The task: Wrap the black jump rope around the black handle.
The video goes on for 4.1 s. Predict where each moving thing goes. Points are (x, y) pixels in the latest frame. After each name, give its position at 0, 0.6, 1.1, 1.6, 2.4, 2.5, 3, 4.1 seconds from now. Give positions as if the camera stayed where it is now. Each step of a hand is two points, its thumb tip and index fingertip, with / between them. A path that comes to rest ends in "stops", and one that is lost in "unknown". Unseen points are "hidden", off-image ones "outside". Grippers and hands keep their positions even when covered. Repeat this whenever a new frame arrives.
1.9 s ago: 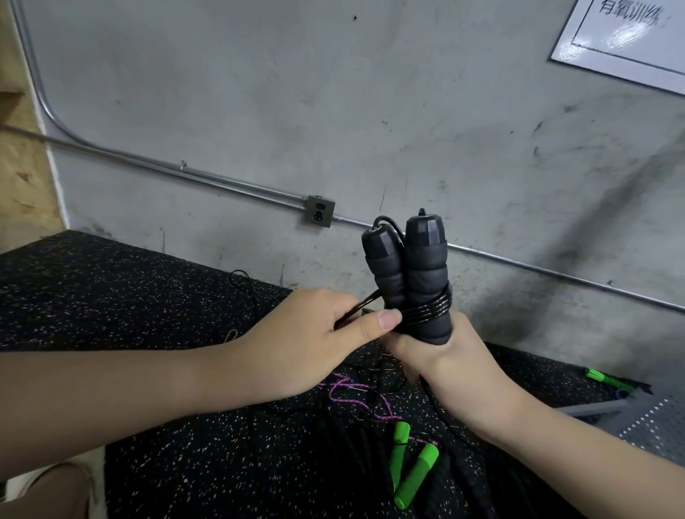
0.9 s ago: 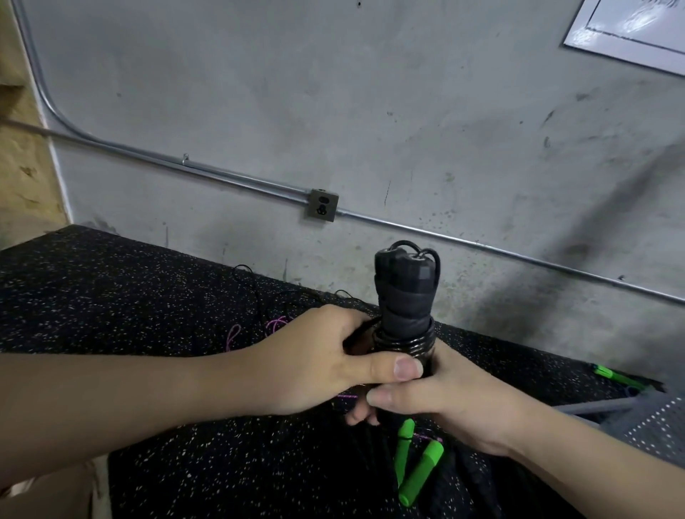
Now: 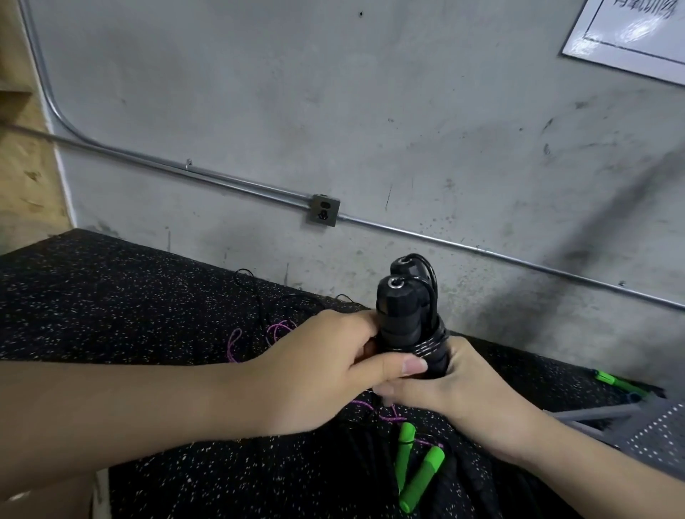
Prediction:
black jump rope with black handles: (413, 338) (429, 318) (400, 318) (392, 329) (402, 319) (393, 319) (396, 325) (383, 316)
left hand: (419, 361)/(413, 361) (418, 333)/(342, 352) (425, 346)/(365, 349) (392, 328)/(390, 348) (408, 334)/(357, 346) (416, 343)/(361, 348) (402, 336)/(400, 335) (403, 340)/(364, 354)
right hand: (382, 395)/(378, 384) (393, 368)/(404, 374) (384, 347)/(364, 355) (356, 397)/(345, 376) (380, 370)/(373, 348) (373, 369)/(371, 352) (367, 380)/(370, 374) (349, 379)/(343, 361)

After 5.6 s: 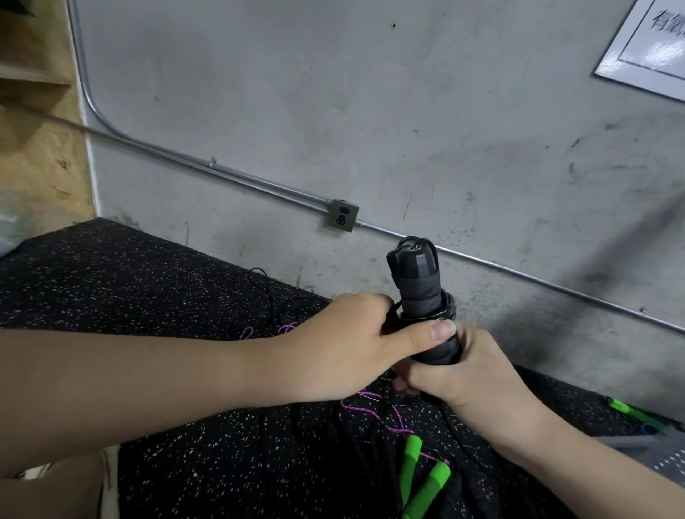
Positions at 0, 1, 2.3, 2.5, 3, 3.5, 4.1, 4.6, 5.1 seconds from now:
black jump rope with black handles: (426, 316) (437, 314) (449, 359) (447, 353) (451, 336) (426, 332) (454, 323) (462, 309) (445, 312)
left hand: (448, 331)/(402, 343) (426, 331)/(353, 351) (428, 341)/(431, 370) (421, 348)/(360, 364) (421, 325)/(380, 344) (445, 348)/(427, 331) (443, 337)/(369, 334) (457, 317)/(398, 336) (478, 307)/(416, 324)
right hand: (397, 370)/(415, 362) (403, 366)/(416, 378) (429, 430)/(393, 407) (425, 417)/(395, 373) (415, 386)/(433, 376) (392, 381)/(405, 363) (421, 398)/(427, 385) (427, 359)/(448, 376) (401, 359)/(413, 370)

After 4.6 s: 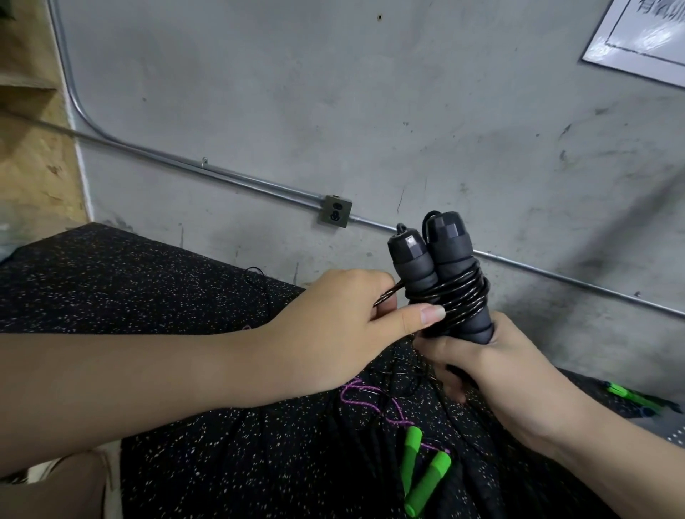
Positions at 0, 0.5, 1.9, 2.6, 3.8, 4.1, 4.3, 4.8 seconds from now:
black jump rope with black handles: (448, 297) (430, 301) (421, 313) (447, 319) (445, 353) (436, 348) (431, 350) (419, 343)
left hand: (442, 306)/(387, 327) (461, 294)/(404, 314) (432, 317)/(425, 320) (434, 326)/(358, 347) (434, 345)/(422, 344) (410, 349)/(354, 359) (407, 349)/(344, 360) (436, 360)/(385, 361)
right hand: (415, 349)/(437, 364) (388, 349)/(400, 359) (390, 369)/(409, 351) (417, 376)/(437, 377) (438, 427)/(410, 405) (421, 416)/(431, 393) (414, 411)/(416, 379) (393, 397)/(398, 359)

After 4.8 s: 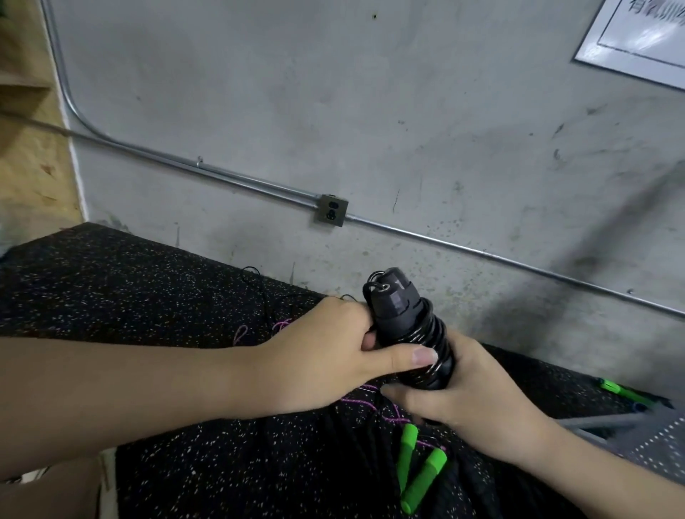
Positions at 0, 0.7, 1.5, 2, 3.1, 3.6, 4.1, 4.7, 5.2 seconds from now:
black jump rope with black handles: (413, 338) (430, 318) (408, 309) (392, 326) (397, 310) (403, 319) (417, 294) (398, 298) (419, 316)
left hand: (429, 355)/(379, 357) (427, 323)/(345, 332) (448, 321)/(405, 321) (423, 322)/(412, 331) (422, 316)/(373, 340) (403, 305)/(379, 335) (396, 301)/(331, 317) (417, 305)/(368, 307) (418, 298)/(385, 303)
right hand: (387, 392)/(392, 354) (401, 376)/(419, 386) (384, 359)/(385, 344) (369, 390)/(371, 390) (366, 357)/(384, 353) (385, 387)/(383, 377) (385, 347)/(419, 356) (379, 333)/(390, 327) (399, 384)/(389, 365)

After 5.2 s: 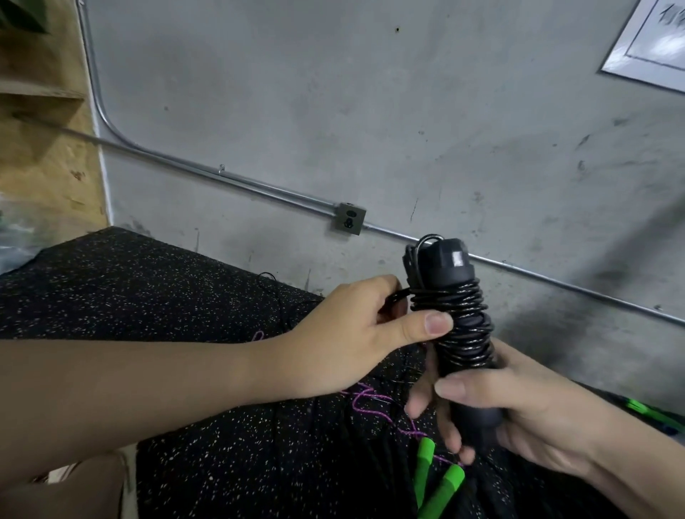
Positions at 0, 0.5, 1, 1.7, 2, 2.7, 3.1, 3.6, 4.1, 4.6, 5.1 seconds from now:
black jump rope with black handles: (456, 334) (466, 303) (438, 316) (462, 318) (465, 313) (425, 332) (445, 343) (456, 345) (432, 346) (450, 374) (455, 335)
left hand: (457, 316)/(415, 317) (450, 298)/(384, 313) (454, 313)/(424, 311) (450, 313)/(376, 337) (446, 317)/(381, 332) (454, 321)/(428, 329) (466, 337)/(442, 340) (452, 352)/(372, 346) (447, 349)/(412, 366) (448, 375)/(440, 378) (449, 342)/(395, 345)
right hand: (440, 404)/(425, 382) (429, 367)/(446, 351) (394, 370)/(412, 355) (434, 380)/(440, 374) (439, 360)/(466, 366) (390, 376)/(400, 365) (421, 411)/(432, 416) (429, 400)/(447, 396) (404, 401)/(422, 394) (419, 421)/(426, 399) (428, 366)/(437, 346)

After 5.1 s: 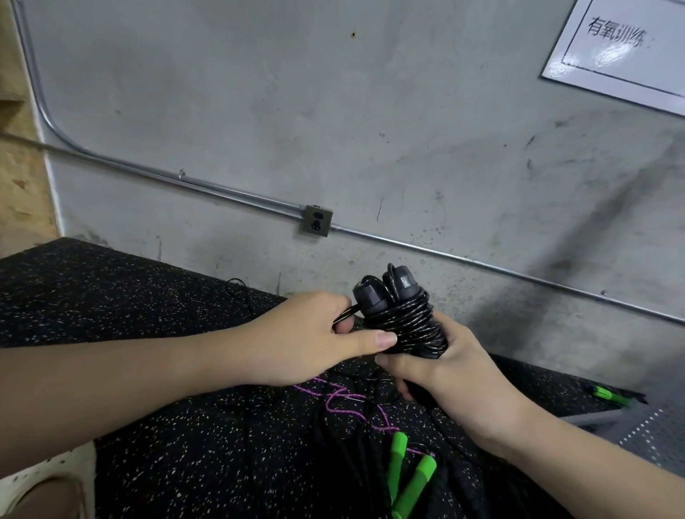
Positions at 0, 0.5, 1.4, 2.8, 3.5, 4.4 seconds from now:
black jump rope with black handles: (406, 330) (396, 340) (396, 337) (441, 366) (442, 347) (426, 333)
left hand: (397, 337)/(351, 343) (385, 302)/(332, 332) (403, 324)/(361, 350) (369, 307)/(370, 282) (395, 319)/(390, 286) (413, 305)/(414, 253)
right hand: (382, 361)/(390, 341) (377, 364)/(367, 338) (368, 371)/(369, 310) (440, 291)/(394, 329) (451, 267)/(399, 308) (427, 250)/(368, 279)

